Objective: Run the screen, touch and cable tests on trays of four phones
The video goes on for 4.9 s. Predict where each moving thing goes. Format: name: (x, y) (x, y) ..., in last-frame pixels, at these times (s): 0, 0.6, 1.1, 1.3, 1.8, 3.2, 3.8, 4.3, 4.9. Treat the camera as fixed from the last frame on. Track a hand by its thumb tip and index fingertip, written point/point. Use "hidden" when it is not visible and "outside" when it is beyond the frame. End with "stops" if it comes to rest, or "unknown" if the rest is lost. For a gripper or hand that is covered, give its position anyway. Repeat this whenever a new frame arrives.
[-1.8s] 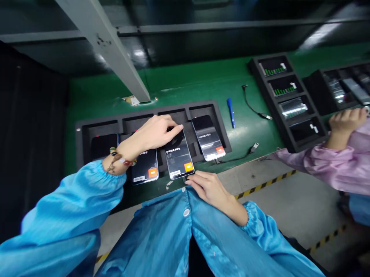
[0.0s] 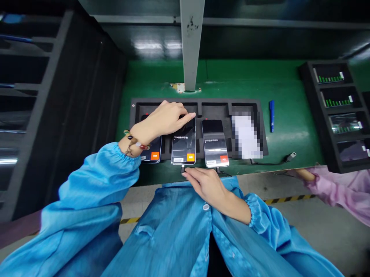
short black USB cable: (184, 170) (183, 168) (197, 170) stops
left hand: (194, 115)/(185, 122) (197, 116)/(186, 123) (181, 142)/(188, 131) (177, 153)/(184, 145) (176, 162)/(182, 158) (212, 156)/(216, 144) (190, 140)/(195, 129) (140, 140)/(130, 132) (187, 155)/(189, 141)
right hand: (184, 176)/(182, 176) (183, 172)/(185, 174) (265, 166)/(260, 156) (260, 167)/(254, 155) (237, 173)/(227, 165) (252, 150)/(242, 141) (271, 146)/(271, 134) (263, 133)/(266, 117) (268, 125)/(264, 114)

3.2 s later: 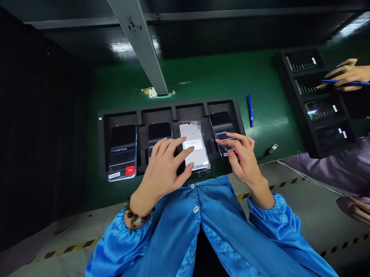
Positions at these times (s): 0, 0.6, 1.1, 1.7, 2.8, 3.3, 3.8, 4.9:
short black USB cable: (263, 155) (263, 155) (263, 155) (263, 155) (265, 154) (264, 152) (259, 154) (227, 173)
short black USB cable: (207, 176) (207, 176) (207, 176) (207, 176) (207, 176) (207, 176) (207, 176) (209, 186)
left hand: (189, 163)/(193, 150) (164, 150)/(168, 137) (110, 157)/(101, 149) (163, 165)/(165, 151) (89, 143)/(92, 136) (102, 131)/(103, 124) (103, 131)/(103, 123) (108, 167)/(118, 167)
right hand: (230, 151)/(219, 143) (249, 144)/(248, 131) (239, 132)/(241, 115) (243, 123)/(240, 111) (232, 159)/(237, 158) (232, 151)/(235, 152) (228, 159)/(231, 158) (202, 194)/(201, 192)

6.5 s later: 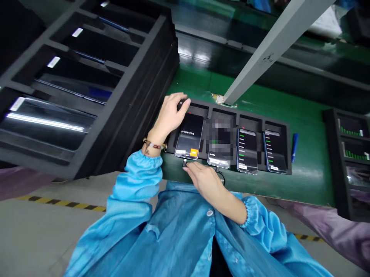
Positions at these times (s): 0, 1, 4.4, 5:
short black USB cable: (186, 164) (184, 162) (197, 170) (197, 170)
left hand: (189, 102)/(189, 99) (201, 110)/(194, 117) unknown
right hand: (185, 170)/(188, 173) (185, 165)/(187, 170) (314, 172)/(298, 168) (312, 166)/(299, 155)

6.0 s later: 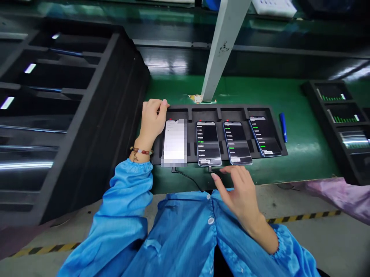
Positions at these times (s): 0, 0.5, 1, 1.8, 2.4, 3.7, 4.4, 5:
short black USB cable: (188, 178) (188, 178) (188, 178) (175, 170) (176, 170) (193, 180) stops
short black USB cable: (211, 172) (212, 176) (199, 197) (147, 129) stops
right hand: (213, 176)/(218, 174) (206, 170)/(209, 179) (197, 205)/(195, 209) (175, 177)/(177, 172) (173, 177)/(175, 173) (237, 146)/(227, 140) (179, 118)/(172, 118) (176, 155)/(167, 121)

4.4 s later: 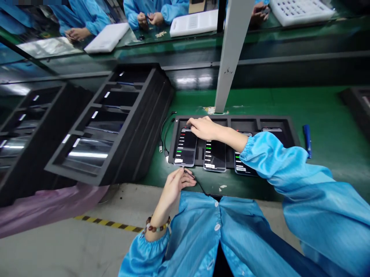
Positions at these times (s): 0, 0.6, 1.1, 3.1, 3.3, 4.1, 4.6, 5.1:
smartphone: (215, 152) (215, 152) (215, 152) (215, 152) (215, 152) (216, 142) (217, 137) (217, 137)
smartphone: (243, 159) (243, 159) (243, 159) (243, 159) (243, 159) (243, 159) (243, 159) (247, 141)
right hand: (192, 127)/(187, 126) (186, 158)/(182, 129) (190, 138)/(186, 126) (302, 119)/(292, 126) (304, 124)/(296, 126) (248, 187)/(252, 188) (263, 180)/(266, 183) (250, 180)/(253, 174)

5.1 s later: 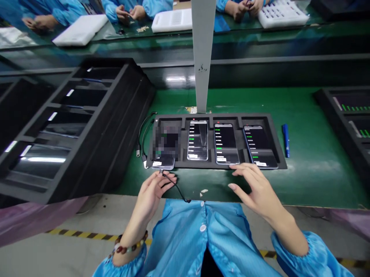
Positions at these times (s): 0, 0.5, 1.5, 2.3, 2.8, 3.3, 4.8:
black foam tray: (212, 141) (212, 141) (212, 141) (211, 143) (214, 155) stops
smartphone: (166, 148) (165, 148) (174, 141) stops
smartphone: (226, 144) (226, 140) (228, 153) stops
short black USB cable: (176, 187) (170, 187) (140, 144) (148, 129) stops
left hand: (165, 172)/(168, 174) (163, 162)/(162, 171) (150, 116)/(144, 111) (156, 140)/(156, 132) (173, 156)/(171, 143) (192, 176)/(196, 167) (163, 158)/(165, 150)
right hand: (230, 184)/(233, 178) (225, 187)/(226, 180) (235, 185)/(234, 179) (259, 164)/(284, 137) (253, 165)/(256, 148) (242, 178)/(236, 163) (285, 161)/(268, 153)

